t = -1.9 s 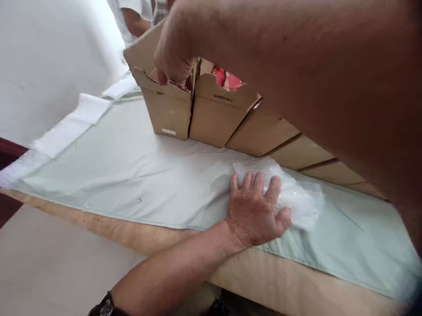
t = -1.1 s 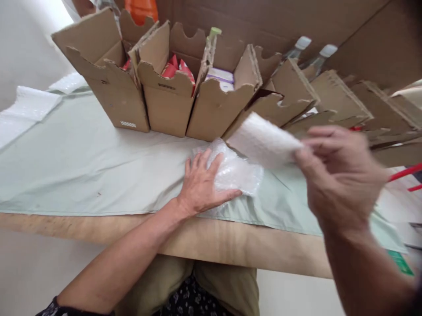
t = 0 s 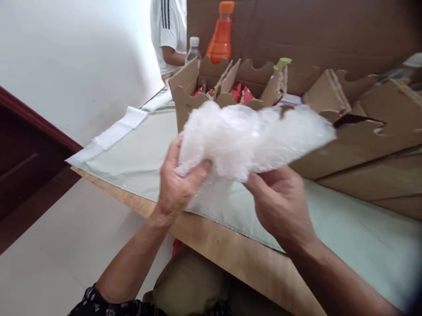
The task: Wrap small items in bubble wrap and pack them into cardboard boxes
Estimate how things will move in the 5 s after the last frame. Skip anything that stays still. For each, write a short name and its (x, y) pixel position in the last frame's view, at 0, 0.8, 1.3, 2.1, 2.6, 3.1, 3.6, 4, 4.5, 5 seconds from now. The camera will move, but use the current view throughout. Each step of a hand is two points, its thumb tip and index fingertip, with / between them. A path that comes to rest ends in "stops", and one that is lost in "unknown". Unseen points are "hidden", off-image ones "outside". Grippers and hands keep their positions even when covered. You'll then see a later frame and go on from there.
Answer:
bunch of bubble wrap pieces: (224, 147) (140, 139) (142, 142) (140, 142) (141, 140) (144, 136) stops
left hand: (211, 158)/(194, 134) (132, 144)/(109, 128) (131, 148)/(128, 138) (128, 150)/(108, 133) (121, 149)/(117, 149) (123, 151)/(125, 150) (125, 148)/(126, 148) (118, 150)/(119, 148) (129, 155)/(128, 150) (187, 193)/(191, 190)
right hand: (235, 167)/(237, 158) (161, 130)/(164, 126) (160, 136)/(158, 120) (160, 137)/(161, 128) (156, 147)/(159, 149) (162, 140)/(157, 134) (162, 143)/(157, 143) (165, 138)/(162, 140) (161, 134)/(167, 144) (163, 146)/(156, 147)

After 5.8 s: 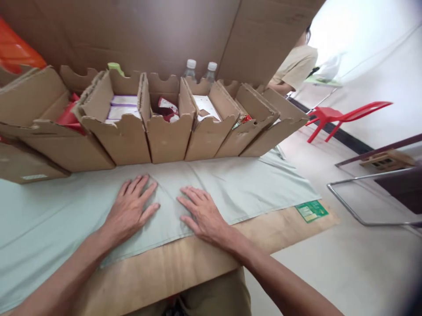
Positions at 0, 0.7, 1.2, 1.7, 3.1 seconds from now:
cardboard file box with white carton: (278, 123) (274, 131) (250, 143) (222, 157) (222, 157)
left hand: (154, 202)/(155, 185) (152, 209)/(152, 191) (152, 208)/(153, 191) (149, 207)/(150, 195) (178, 190)/(176, 166)
right hand: (181, 216)/(175, 199) (282, 135)/(288, 139) unknown

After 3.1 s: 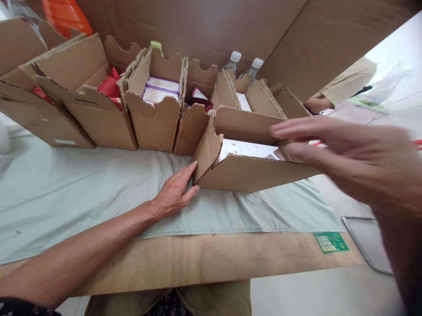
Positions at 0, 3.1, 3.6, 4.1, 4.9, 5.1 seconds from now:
bubble wrap strip: hidden outside (122, 186) (150, 185) (146, 205) (164, 215)
left hand: (196, 186)/(199, 161) outside unknown
right hand: (293, 142)/(277, 132) (187, 232)/(178, 228) (141, 191)/(142, 163) (163, 193)/(160, 192) (175, 203)/(170, 198) (199, 217)/(196, 218)

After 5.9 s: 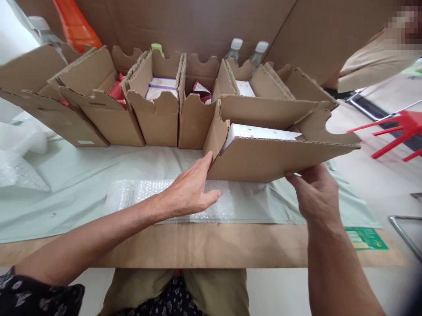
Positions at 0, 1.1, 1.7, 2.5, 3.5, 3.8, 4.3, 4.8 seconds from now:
bubble wrap strip: (165, 197) (167, 202) (178, 218) (172, 215) (154, 226) (144, 218) (152, 196) (151, 194)
cardboard file box with white carton: (274, 143) (262, 142) stops
left hand: (217, 191)/(215, 151) (109, 204)/(113, 189) (118, 210)/(123, 196) (116, 206)/(121, 192) (159, 218)/(168, 210) (127, 249)/(148, 206) (145, 221)/(139, 195) (143, 222)/(133, 195)
right hand: (282, 170)/(291, 160) (229, 204)/(230, 195) (237, 218)/(239, 218) (235, 210)/(231, 200) (180, 270)/(175, 245) (180, 245)/(172, 232) (177, 230)/(179, 205) (178, 232)/(165, 223)

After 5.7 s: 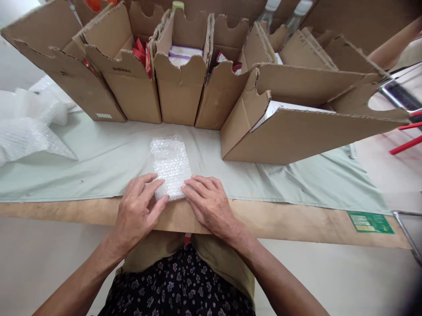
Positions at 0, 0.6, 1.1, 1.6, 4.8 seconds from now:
bubble wrap strip: (170, 167) (169, 168) (168, 176) (161, 165) hidden
left hand: (164, 194)/(166, 183) (163, 183)/(163, 171) (157, 186)/(160, 177) (146, 167)/(140, 156) (219, 168)/(223, 143)
right hand: (189, 197)/(180, 191) (185, 187)/(178, 181) (181, 188)/(175, 177) (179, 171)/(170, 164) (379, 160)/(383, 154)

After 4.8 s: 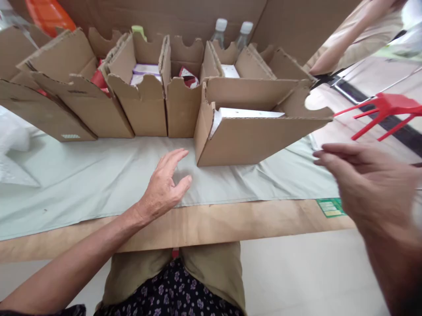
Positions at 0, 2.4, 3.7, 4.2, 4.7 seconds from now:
cardboard file box with white carton: (254, 125) (346, 158) (319, 78) stops
cardboard file box with red snack packets: (287, 67) (287, 67) (287, 67) (307, 151) (352, 189)
left hand: (187, 176)/(189, 152) (257, 209)/(276, 187) (222, 188)/(232, 179) (216, 177)/(219, 151) (261, 211)/(254, 164)
right hand: (314, 153)/(318, 147) (393, 193)/(355, 182) (311, 107)/(318, 90) (334, 181)/(326, 175) (353, 232)/(366, 221)

